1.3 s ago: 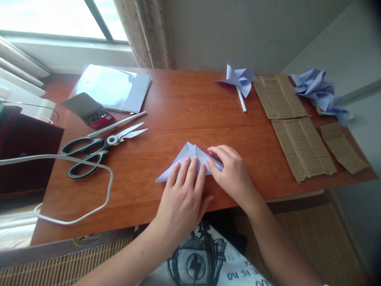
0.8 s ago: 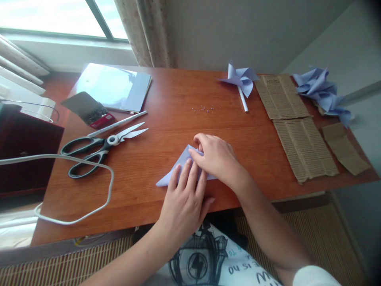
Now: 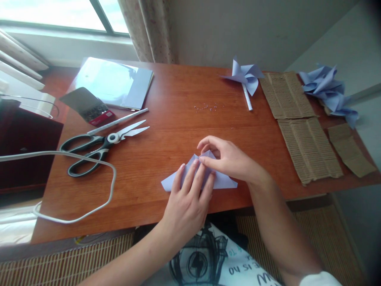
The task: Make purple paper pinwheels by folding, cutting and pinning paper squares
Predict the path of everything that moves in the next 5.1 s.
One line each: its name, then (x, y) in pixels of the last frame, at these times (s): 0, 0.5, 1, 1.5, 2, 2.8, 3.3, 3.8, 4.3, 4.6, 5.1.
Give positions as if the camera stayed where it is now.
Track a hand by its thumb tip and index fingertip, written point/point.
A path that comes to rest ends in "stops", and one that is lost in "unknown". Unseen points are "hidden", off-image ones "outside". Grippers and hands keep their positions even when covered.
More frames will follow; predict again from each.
folded purple paper square: (199, 172) (199, 166) (200, 165) (202, 165) (202, 162) (202, 164) (203, 165) (205, 166) (204, 171) stops
left hand: (209, 196)/(213, 173) (211, 190)/(212, 164) (207, 189)/(212, 165) (210, 190)/(214, 165) (215, 194)/(213, 167) (217, 196)/(216, 168) (217, 195)/(216, 169) (198, 163)/(197, 149) (200, 157)/(197, 161) stops
right hand: (202, 159)/(198, 151) (206, 157)/(196, 138) (203, 156)/(200, 146) (203, 149)/(201, 151) (203, 151)/(204, 145) (205, 145)/(204, 146) (205, 145)/(204, 146) (205, 149)/(204, 150) stops

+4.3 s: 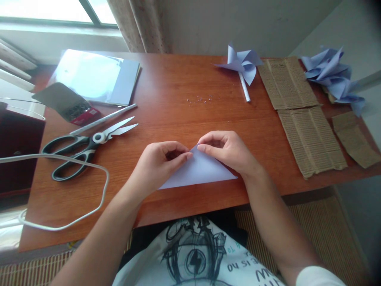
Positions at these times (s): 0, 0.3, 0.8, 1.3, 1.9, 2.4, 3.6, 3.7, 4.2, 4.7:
folded purple paper square: (198, 169) (198, 170) (199, 169) (199, 169) (198, 169) (196, 161) (192, 157) stops
left hand: (192, 155)/(191, 159) (192, 154)/(192, 158) (192, 155)/(192, 158) (192, 155)/(192, 158) (193, 156)/(191, 160) (211, 177)/(208, 160) (209, 180)/(204, 156) (210, 180)/(204, 157) (218, 195)/(205, 159) unknown
right hand: (197, 148)/(197, 149) (197, 148)/(197, 150) (197, 148)/(197, 150) (197, 148)/(198, 150) (197, 148)/(197, 149) (198, 141)/(197, 144) (194, 135)/(195, 137) stops

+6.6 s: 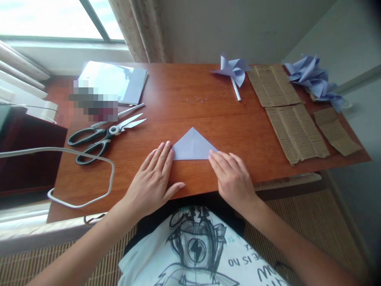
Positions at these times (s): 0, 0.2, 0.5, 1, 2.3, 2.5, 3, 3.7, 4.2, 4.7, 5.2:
folded purple paper square: (193, 147) (193, 147) (193, 145) (195, 146) (194, 146) (194, 146) (190, 151) (194, 150) (206, 143) (207, 144) (200, 148)
left hand: (185, 184)/(175, 149) (184, 182)/(175, 150) (202, 185)/(200, 159) (179, 183)/(178, 158) (187, 184)/(187, 160) (187, 183)/(186, 160) (182, 180)/(186, 165) (192, 168)/(196, 163) (191, 145)/(195, 143) (200, 145)/(196, 147) (196, 141)/(193, 149)
right hand: (219, 170)/(209, 157) (216, 167)/(208, 157) (210, 166)/(202, 155) (213, 169)/(204, 156) (220, 163)/(219, 147) (212, 160)/(209, 145) (196, 169)/(195, 152) (209, 169)/(201, 156) (240, 145)/(261, 112) (217, 146)/(216, 139) (213, 146)/(211, 144)

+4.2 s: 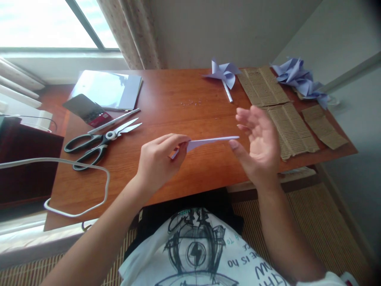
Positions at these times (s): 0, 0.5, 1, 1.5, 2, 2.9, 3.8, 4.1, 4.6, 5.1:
folded purple paper square: (199, 144) (201, 144) (195, 148) (195, 155) (197, 154) (199, 149) (200, 150) (200, 150) (199, 150) (202, 148)
left hand: (185, 146)/(189, 144) (194, 146)/(190, 148) (190, 142)/(188, 150) (196, 149)/(196, 142) (197, 155)/(196, 134) (190, 142)/(184, 144) (191, 143)/(185, 145) (191, 143)/(185, 145) (189, 141)/(184, 143) (187, 139)/(182, 142)
right hand: (230, 144)/(246, 112) (210, 146)/(209, 139) (207, 146)/(204, 144) (213, 155)/(200, 144) (199, 150)/(197, 143) (206, 145)/(209, 143) (207, 145)/(209, 144) (207, 145)/(209, 143) (208, 144)/(210, 142) (211, 141)/(213, 141)

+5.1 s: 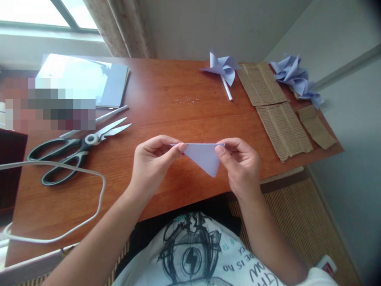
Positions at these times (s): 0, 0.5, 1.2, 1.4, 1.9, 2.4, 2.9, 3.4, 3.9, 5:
folded purple paper square: (205, 156) (213, 157) (212, 164) (212, 165) (211, 165) (209, 166) (208, 170) (207, 170) (208, 168) (205, 163)
left hand: (188, 146)/(182, 149) (198, 157)/(191, 159) (203, 169)/(200, 167) (202, 167)/(200, 167) (201, 168)/(200, 168) (200, 166)/(199, 169) (201, 166)/(199, 170) (201, 165)/(198, 170) (202, 164)/(197, 168) (198, 158)/(196, 160)
right hand: (216, 148)/(218, 148) (220, 145)/(220, 146) (204, 165)/(206, 163) (208, 165)/(209, 164) (208, 162)/(207, 161) (210, 157)/(208, 160) (209, 158)/(208, 161) (211, 154)/(209, 160) (212, 157)/(210, 158) (216, 158)/(215, 164)

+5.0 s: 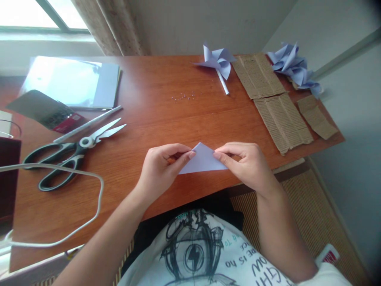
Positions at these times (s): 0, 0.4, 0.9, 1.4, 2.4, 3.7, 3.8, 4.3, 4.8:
folded purple paper square: (202, 160) (201, 158) (211, 150) (215, 152) (191, 147) (187, 151) (187, 151) (196, 159) (196, 159)
black and white scissors: (77, 148) (77, 148) (77, 148) (77, 148) (77, 148) (123, 148) (147, 141) (202, 133) (225, 127)
left hand: (195, 155)/(193, 157) (193, 153)/(192, 155) (192, 150)/(192, 157) (190, 154)/(191, 157) (178, 149)/(181, 147) (127, 172)/(110, 149) (149, 167)/(134, 144) (217, 168)/(197, 140) (182, 156)/(180, 151)
right hand: (213, 154)/(213, 161) (215, 156)/(217, 164) (226, 149)/(225, 155) (227, 142)/(226, 151) (204, 138)/(202, 144) (192, 141)/(192, 142) (192, 141)/(192, 139) (198, 163)/(197, 134) (219, 142)/(211, 125)

